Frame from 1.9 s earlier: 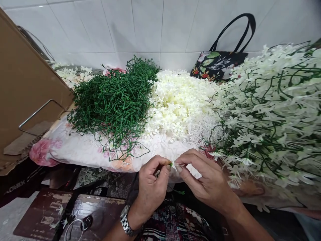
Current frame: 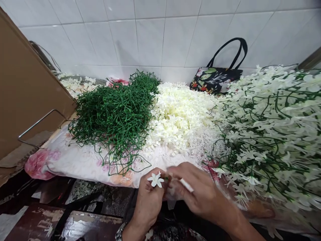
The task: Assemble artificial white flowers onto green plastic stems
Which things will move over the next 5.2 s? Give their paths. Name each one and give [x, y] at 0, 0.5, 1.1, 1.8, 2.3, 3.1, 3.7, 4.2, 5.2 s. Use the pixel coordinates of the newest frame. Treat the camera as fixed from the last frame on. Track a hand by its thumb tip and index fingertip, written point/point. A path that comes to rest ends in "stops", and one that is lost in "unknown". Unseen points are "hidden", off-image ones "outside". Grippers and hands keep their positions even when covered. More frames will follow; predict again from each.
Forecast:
branched green plastic stem: [168, 178] [155, 167] [162, 174] [164, 182] [161, 179] [152, 173] [151, 176] [154, 176] [167, 190]
white artificial flower: [156, 179] [150, 164] [154, 169] [159, 191] [154, 183] [146, 178] [147, 179] [149, 178] [166, 203]
white artificial flower: hidden hidden [177, 179] [175, 183] [170, 180] [161, 177] [161, 177] [165, 178] [172, 181]
left hand: [169, 180]/[169, 183] [167, 167]/[162, 171] [180, 178]/[171, 182] [172, 182]/[172, 187] [167, 183]/[167, 186] [158, 176]/[156, 179] [158, 177]/[157, 180] [161, 178]/[160, 182] [164, 190]/[173, 190]
right hand: [177, 174]/[168, 170] [183, 153]/[177, 158] [185, 178]/[179, 177] [179, 184]/[177, 186] [178, 184]/[176, 188] [174, 160]/[171, 163] [185, 166]/[181, 173] [185, 169]/[182, 174] [179, 180]/[175, 186]

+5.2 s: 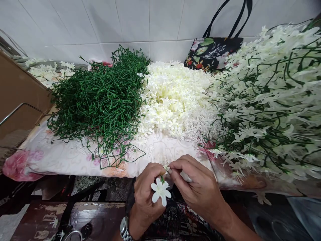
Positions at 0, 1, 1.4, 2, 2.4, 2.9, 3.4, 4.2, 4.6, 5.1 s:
branched green plastic stem: [162, 179] [160, 175] [157, 172] [163, 172] [164, 179] [165, 171] [165, 170] [167, 174] [165, 172] [163, 172]
white artificial flower: [161, 191] [153, 180] [147, 176] [153, 181] [159, 187] [160, 175] [160, 173] [162, 178] [164, 176] [163, 173]
white artificial flower: [167, 169] [167, 172] [168, 174] [177, 174] [173, 176] [170, 171] [168, 170] [174, 172] [171, 168] [168, 166]
left hand: [159, 179]/[168, 178] [165, 174]/[167, 177] [163, 173]/[164, 175] [163, 174]/[171, 174] [166, 178]/[174, 184] [166, 172]/[160, 188] [166, 170]/[161, 184] [167, 175]/[167, 191] [163, 173]/[164, 188] [163, 172]/[165, 183]
right hand: [174, 167]/[170, 174] [174, 172]/[170, 179] [170, 179]/[165, 167] [180, 170]/[180, 176] [179, 173]/[178, 181] [175, 168]/[176, 177] [172, 169]/[171, 175] [179, 171]/[176, 178] [176, 169]/[174, 176] [175, 167]/[171, 174]

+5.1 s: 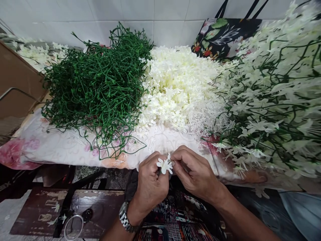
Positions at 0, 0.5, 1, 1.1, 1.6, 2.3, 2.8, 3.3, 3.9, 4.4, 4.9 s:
branched green plastic stem: [165, 165] [157, 171] [165, 172] [165, 170] [163, 172] [165, 176] [167, 175] [171, 175] [170, 175] [129, 171] [121, 166]
white artificial flower: [165, 165] [154, 165] [165, 166] [165, 165] [164, 168] [165, 173] [168, 173] [175, 180] [176, 175] [123, 167] [115, 164]
white artificial flower: [170, 159] [171, 167] [177, 164] [176, 163] [177, 166] [177, 170] [177, 169] [177, 165] [175, 163] [134, 160] [125, 155]
left hand: [164, 165]/[166, 176] [169, 168]/[169, 172] [175, 166]/[175, 179] [176, 166]/[177, 178] [175, 166]/[174, 181] [178, 170]/[172, 185] [172, 172]/[168, 185] [165, 179]/[174, 185] [167, 174]/[170, 184] [145, 160]/[146, 160] [132, 155]/[133, 155]
right hand: [177, 160]/[173, 167] [188, 165]/[183, 162] [187, 166]/[180, 165] [187, 168]/[180, 163] [186, 167]/[179, 167] [186, 169]/[180, 173] [184, 167]/[181, 176] [184, 165]/[181, 171] [181, 165]/[178, 169] [178, 153]/[175, 157] [157, 149]/[156, 156]

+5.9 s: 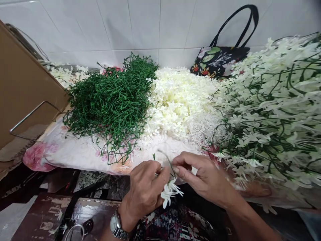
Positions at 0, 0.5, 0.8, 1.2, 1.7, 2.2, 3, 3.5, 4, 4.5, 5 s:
branched green plastic stem: [166, 158] [172, 160] [173, 163] [158, 157] [152, 161] [153, 161] [155, 160] [158, 160] [163, 166] [150, 161] [152, 158]
white artificial flower: [167, 195] [173, 193] [145, 172] [136, 159] [135, 161] [131, 163] [140, 158] [145, 156] [147, 163] [135, 157] [136, 156]
white artificial flower: [173, 187] [179, 186] [150, 162] [142, 153] [142, 156] [137, 157] [146, 154] [150, 152] [155, 160] [141, 153] [143, 152]
left hand: [163, 177]/[170, 171] [176, 180]/[178, 173] [161, 164]/[158, 156] [158, 151]/[154, 154] [156, 157]/[155, 156] [150, 159]/[148, 161] [157, 158]/[153, 153] [156, 157]/[156, 156] [165, 161]/[163, 158] [157, 157]/[153, 161] [159, 155]/[155, 161]
right hand: [176, 164]/[175, 168] [176, 170]/[179, 178] [179, 162]/[180, 172] [172, 144]/[168, 148] [174, 137]/[168, 140] [183, 146]/[177, 150] [167, 152]/[164, 156] [171, 150]/[165, 155] [173, 156]/[169, 160] [177, 157]/[173, 163] [181, 153]/[178, 156]

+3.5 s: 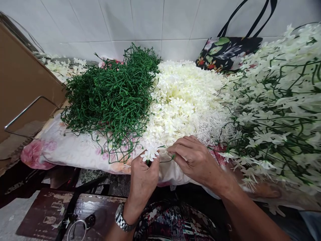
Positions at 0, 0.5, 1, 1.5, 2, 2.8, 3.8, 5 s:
branched green plastic stem: [161, 159] [168, 166] [153, 161] [155, 158] [158, 159] [161, 165] [173, 159] [174, 184]
white artificial flower: [147, 155] [151, 164] [138, 157] [139, 156] [141, 157] [144, 161] [156, 157] [156, 182]
white artificial flower: [152, 151] [158, 160] [144, 152] [145, 152] [148, 152] [150, 156] [162, 154] [165, 176]
white artificial flower: hidden hidden hidden [180, 153] [186, 150] [181, 151] [196, 147] [180, 168]
left hand: [159, 156]/[159, 155] [170, 161]/[168, 159] [161, 157]/[157, 161] [164, 155]/[159, 162] [165, 156]/[159, 163] [165, 159]/[163, 161] [171, 156]/[167, 154] [173, 172]/[178, 178]
right hand: [176, 150]/[170, 155] [178, 156]/[174, 160] [181, 157]/[177, 163] [187, 153]/[184, 156] [190, 149]/[188, 153] [187, 150]/[185, 156] [199, 150]/[198, 152] [189, 168]/[185, 173]

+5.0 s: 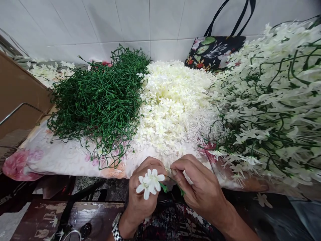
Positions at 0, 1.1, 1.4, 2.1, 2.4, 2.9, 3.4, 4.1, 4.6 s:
branched green plastic stem: [164, 187] [161, 192] [157, 184] [167, 178] [168, 179] [170, 179] [170, 180] [171, 183] [169, 183]
white artificial flower: [145, 187] [145, 185] [143, 175] [150, 172] [145, 173] [149, 175] [146, 175] [152, 171] [148, 168]
white artificial flower: [154, 179] [153, 176] [151, 168] [160, 165] [161, 169] [163, 167] [161, 169] [165, 168] [162, 165]
white artificial flower: [169, 171] [169, 175] [169, 170] [174, 173] [174, 174] [176, 174] [174, 174] [174, 170] [172, 173]
left hand: [162, 175]/[167, 181] [166, 173]/[168, 177] [166, 173]/[162, 171] [165, 169]/[166, 165] [167, 170]/[162, 175] [165, 172]/[165, 178] [165, 172]/[159, 181] [168, 173]/[161, 181] [165, 173]/[156, 180]
right hand: [177, 170]/[173, 176] [175, 174]/[172, 180] [171, 178]/[166, 163] [178, 171]/[177, 175] [177, 174]/[177, 177] [179, 174]/[179, 178] [179, 173]/[176, 178] [179, 169]/[175, 176] [179, 172]/[173, 177]

